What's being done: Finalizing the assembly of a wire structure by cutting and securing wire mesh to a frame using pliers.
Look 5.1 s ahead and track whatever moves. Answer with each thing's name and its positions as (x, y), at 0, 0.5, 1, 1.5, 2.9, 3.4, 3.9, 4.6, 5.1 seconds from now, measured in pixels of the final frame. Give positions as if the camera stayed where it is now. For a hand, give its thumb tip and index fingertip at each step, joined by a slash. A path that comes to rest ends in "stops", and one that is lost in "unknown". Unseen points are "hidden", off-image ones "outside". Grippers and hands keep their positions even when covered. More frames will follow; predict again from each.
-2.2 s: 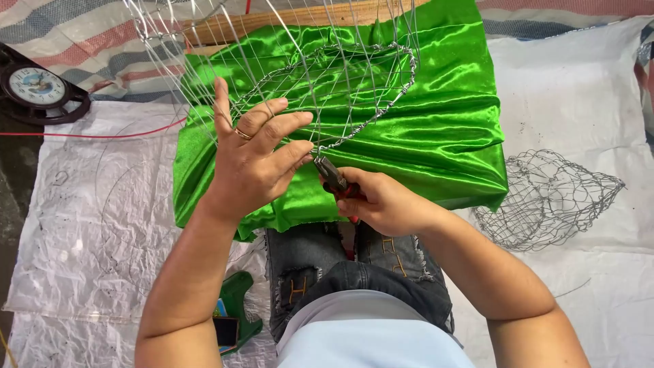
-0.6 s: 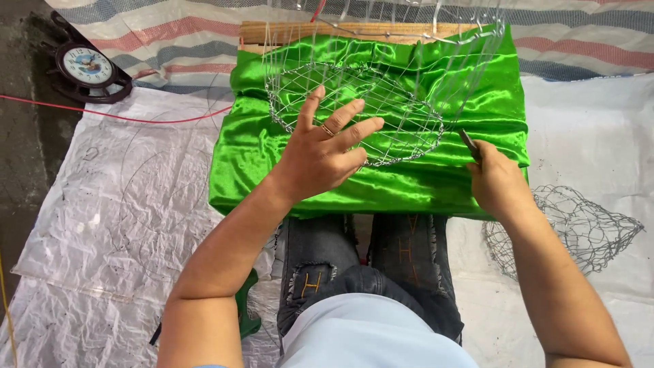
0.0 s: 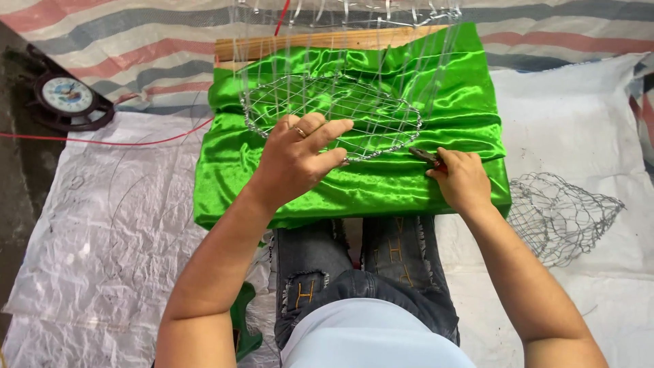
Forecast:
wire basket frame with mesh base: (339, 77) (340, 73) (352, 53) (360, 44) (365, 43) (367, 48) (365, 49) (366, 59) (361, 63)
red and black pliers: (439, 163) (482, 153) (423, 165) (435, 138) (442, 126) (434, 133) (432, 131) (423, 151) (431, 159)
left hand: (350, 149)/(336, 154) (359, 143)/(347, 145) (374, 122)/(361, 124) (383, 107)/(373, 109) (398, 99)/(391, 102) (407, 99)/(400, 101) (406, 101)/(399, 104) (403, 119)/(393, 125) (399, 130)/(387, 141)
right hand: (430, 176)/(441, 151) (474, 158)/(472, 140) (424, 173)/(422, 125) (427, 136)/(426, 102) (433, 119)/(447, 91) (419, 133)/(451, 105) (418, 135)/(449, 104) (400, 158)/(437, 121) (411, 179)/(417, 164)

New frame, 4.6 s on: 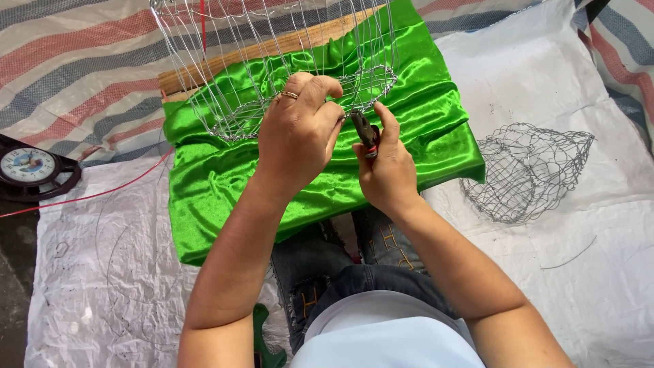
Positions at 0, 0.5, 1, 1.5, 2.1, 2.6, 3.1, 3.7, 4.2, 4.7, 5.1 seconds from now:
wire basket frame with mesh base: (286, 63) (283, 69) (281, 82) (278, 83) (272, 84) (271, 87) (267, 86) (265, 81) (266, 84) (262, 81) (261, 89)
red and black pliers: (369, 138) (379, 143) (372, 153) (419, 146) (417, 152) (417, 152) (417, 152) (417, 152) (417, 152) (416, 147) (411, 154)
left hand: (341, 112)/(333, 121) (340, 124)/(333, 137) (330, 150)/(327, 159) (315, 159)/(314, 162) (301, 156)/(301, 158) (304, 157)/(299, 160) (308, 159)/(301, 163) (301, 159)/(296, 156) (295, 157)/(297, 139) (289, 149)/(281, 153) (299, 130)/(287, 134)
right hand: (358, 148)/(381, 103) (372, 165)/(377, 149) (385, 165)/(397, 152) (413, 163)/(419, 129) (319, 152)/(317, 150) (315, 148)/(316, 146) (326, 153)/(311, 149) (333, 143)/(311, 147) (327, 141)/(313, 154) (414, 157)/(423, 130) (423, 166)/(427, 133)

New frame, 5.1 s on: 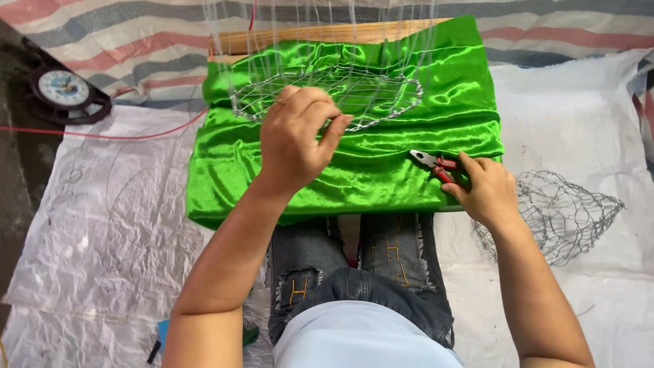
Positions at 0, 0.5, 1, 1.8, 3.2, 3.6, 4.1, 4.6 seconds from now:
wire basket frame with mesh base: (325, 63) (342, 66) (324, 43) (310, 36) (309, 43) (320, 48) (325, 49) (326, 52)
red and black pliers: (442, 170) (412, 210) (350, 169) (320, 149) (346, 175) (389, 114) (386, 128) (384, 136)
left hand: (350, 114)/(336, 115) (349, 132)/(339, 132) (330, 111)/(326, 114) (299, 103)/(291, 109) (293, 102)/(291, 110) (318, 120)/(316, 124) (324, 119)/(328, 123) (325, 123)/(327, 126)
right hand: (448, 186)/(462, 154) (417, 220)/(412, 214) (336, 186)/(334, 167) (316, 180)/(298, 157) (338, 210)/(326, 180) (429, 139)/(393, 87) (400, 144)/(393, 108) (412, 156)/(398, 115)

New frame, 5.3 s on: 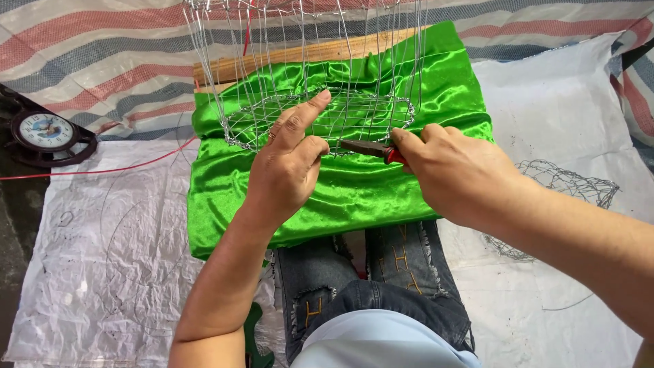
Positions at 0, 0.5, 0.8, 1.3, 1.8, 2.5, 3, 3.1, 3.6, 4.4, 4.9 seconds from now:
wire basket frame with mesh base: (313, 78) (312, 77) (310, 74) (311, 72) (314, 76) (314, 84) (306, 71) (306, 71) (301, 65) (302, 56) (301, 59)
red and black pliers: (386, 153) (378, 159) (378, 158) (379, 159) (375, 153) (399, 146) (394, 179) (366, 190) (323, 182) (312, 171) (316, 167)
left hand: (322, 147)/(324, 151) (319, 148)/(322, 153) (319, 147)/(321, 153) (319, 140)/(322, 151) (323, 142)/(326, 155) (326, 154)/(340, 147) (317, 135)/(322, 131) (318, 133)/(322, 128) (308, 126)/(307, 127) (309, 125)/(309, 123) (314, 131)/(313, 128)
right hand: (410, 160)/(404, 132) (408, 172)/(391, 132) (396, 169)/(387, 131) (393, 175)/(386, 143) (397, 161)/(396, 144) (441, 148)/(447, 140) (395, 199)/(385, 193) (361, 208)/(348, 194) (321, 196)/(293, 179) (307, 193)/(281, 181) (307, 179)/(291, 191)

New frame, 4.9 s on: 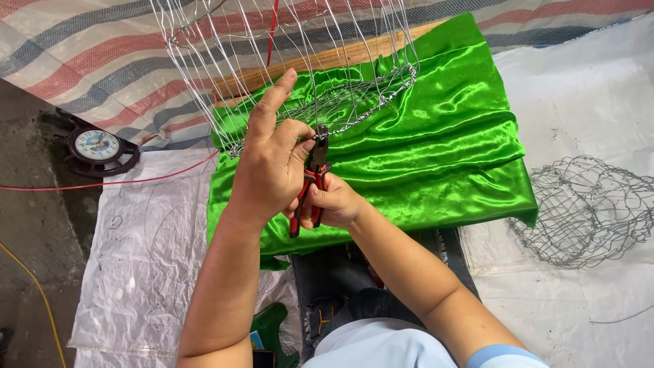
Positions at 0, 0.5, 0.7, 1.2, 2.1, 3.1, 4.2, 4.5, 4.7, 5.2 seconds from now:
wire basket frame with mesh base: (296, 70) (310, 81) (312, 86) (304, 94) (304, 112) (291, 121) (296, 123) (299, 119) (302, 116) (305, 124)
red and black pliers: (312, 180) (349, 207) (364, 198) (377, 194) (409, 214) (441, 170) stops
left hand: (313, 141)/(310, 139) (316, 153)/(327, 147) (333, 159)/(339, 154) (332, 167)/(343, 166) (335, 195)/(348, 193) (329, 197)/(335, 192) (329, 199)/(340, 196) (336, 198)/(346, 197) (340, 198)/(348, 196) (343, 190)/(343, 188)
right hand: (311, 188)/(296, 199) (343, 210)/(333, 216) (358, 206)/(358, 220) (374, 202)/(384, 209) (416, 224)/(416, 228) (335, 198)/(339, 190) (352, 199)/(347, 208) (356, 194)/(363, 210) (358, 193)/(364, 208) (356, 203)/(355, 188)

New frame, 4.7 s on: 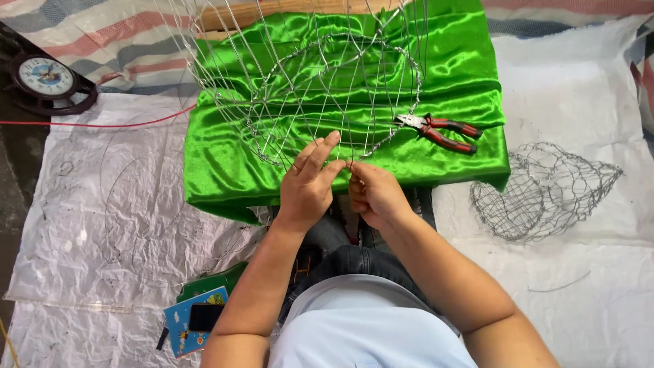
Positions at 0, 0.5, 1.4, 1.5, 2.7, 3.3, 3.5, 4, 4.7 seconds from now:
wire basket frame with mesh base: (307, 76) (314, 79) (318, 78) (317, 75) (298, 63) (300, 69) (298, 68) (290, 67) (284, 66)
left hand: (336, 163)/(344, 162) (343, 152)/(343, 151) (351, 152)/(345, 158) (350, 149)/(344, 156) (353, 148)/(340, 140) (350, 141)/(335, 144) (348, 141)/(336, 142) (338, 140)/(332, 136) (335, 131)/(329, 135)
right hand: (352, 162)/(356, 178) (356, 165)/(356, 150) (354, 156)/(356, 154) (355, 156)/(353, 150) (358, 129)/(354, 120) (358, 149)/(351, 146) (354, 144)/(351, 150) (351, 139)/(345, 140) (344, 145)/(333, 145)

